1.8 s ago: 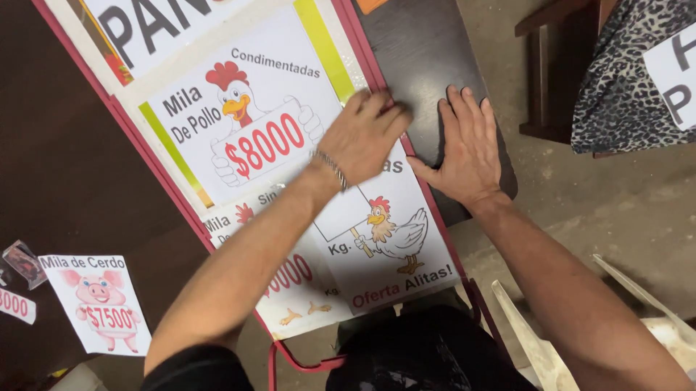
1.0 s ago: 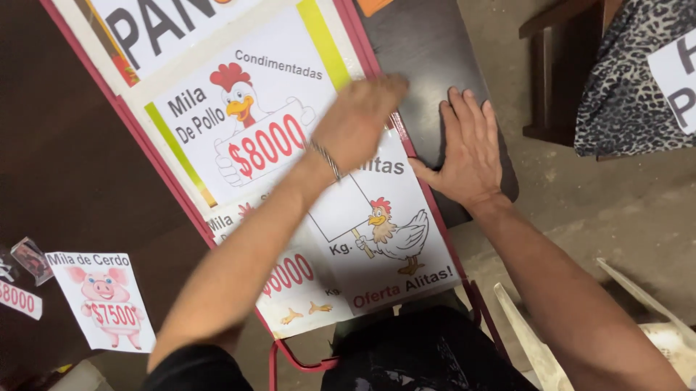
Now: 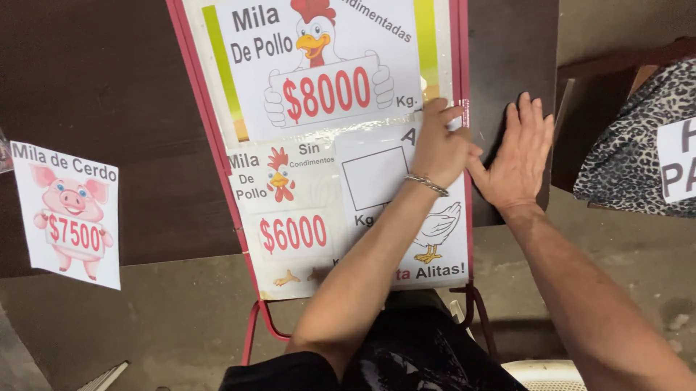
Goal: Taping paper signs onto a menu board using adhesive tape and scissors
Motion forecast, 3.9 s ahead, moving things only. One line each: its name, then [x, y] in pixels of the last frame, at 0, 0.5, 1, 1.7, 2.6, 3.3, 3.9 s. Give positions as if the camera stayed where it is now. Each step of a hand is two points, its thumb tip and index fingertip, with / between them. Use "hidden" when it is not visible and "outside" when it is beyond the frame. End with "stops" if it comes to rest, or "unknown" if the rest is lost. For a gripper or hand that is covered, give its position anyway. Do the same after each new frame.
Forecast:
left hand: [464, 133]/[442, 101] [458, 139]/[438, 111] [463, 145]/[454, 127] [455, 125]/[449, 128] [450, 127]/[447, 130] [487, 155]/[474, 123] [479, 183]/[432, 119]

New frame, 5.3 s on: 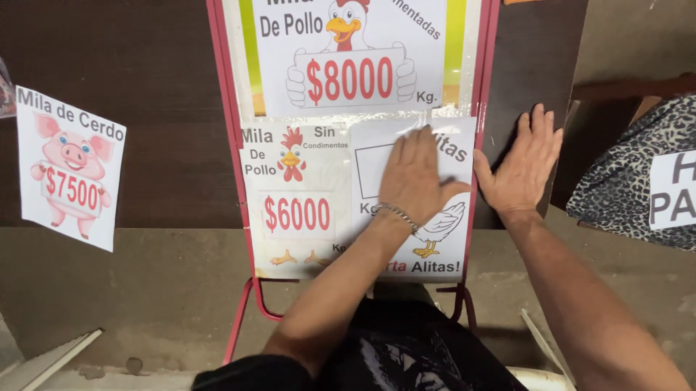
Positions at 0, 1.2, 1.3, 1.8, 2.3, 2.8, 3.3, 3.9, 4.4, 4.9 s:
left hand: [471, 191]/[433, 135] [493, 207]/[475, 139] [490, 174]/[475, 110] [497, 200]/[458, 142] [482, 200]/[435, 145] [447, 180]/[399, 134] [417, 165]/[366, 127] [402, 186]/[353, 143] [394, 184]/[349, 139] [377, 159]/[341, 116]

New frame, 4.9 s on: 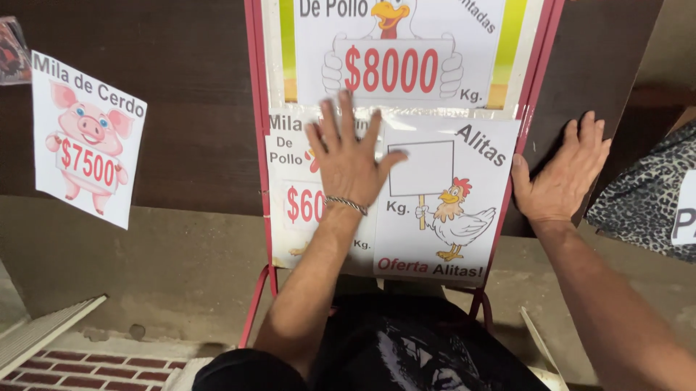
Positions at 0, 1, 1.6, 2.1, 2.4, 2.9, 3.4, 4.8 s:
left hand: [411, 155]/[376, 105] [418, 146]/[383, 107] [408, 160]/[380, 124] [416, 178]/[387, 123] [409, 185]/[382, 132] [411, 182]/[384, 138] [401, 172]/[377, 139] outside
right hand: [517, 154]/[572, 121] [517, 156]/[571, 120] [519, 154]/[573, 121] [519, 155]/[571, 121] [519, 155]/[572, 121] [519, 155]/[573, 122] [518, 155]/[572, 121] [542, 147]/[580, 120]

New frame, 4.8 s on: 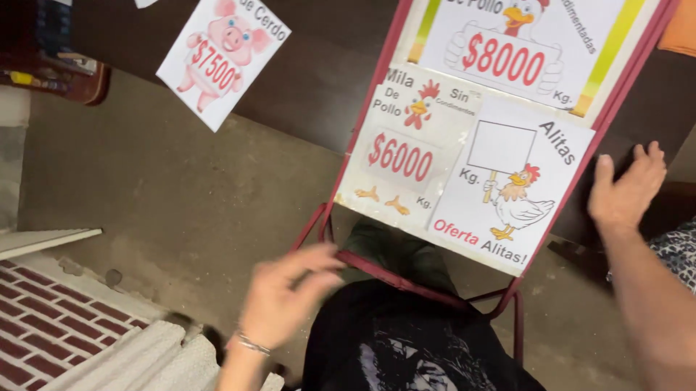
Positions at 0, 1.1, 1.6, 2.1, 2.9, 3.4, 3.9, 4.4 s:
Mila de Cerdo paper sign with pig: [222, 56] [270, 123] [414, 175] [433, 198] [404, 145] [403, 147] [384, 134] [378, 128]
left hand: [337, 277]/[339, 268] [286, 175]/[295, 174] [335, 243]/[317, 222] [391, 186]/[390, 187] [374, 140]/[372, 145] [373, 138]/[371, 143] [357, 124]/[356, 130] [351, 118]/[349, 125]
right hand: [605, 158]/[641, 146] [351, 177]/[351, 164] [451, 187]/[459, 179] [467, 203]/[472, 194] [431, 139]/[460, 108] [428, 141]/[456, 109] [441, 191]/[451, 158] [474, 169]/[482, 138]

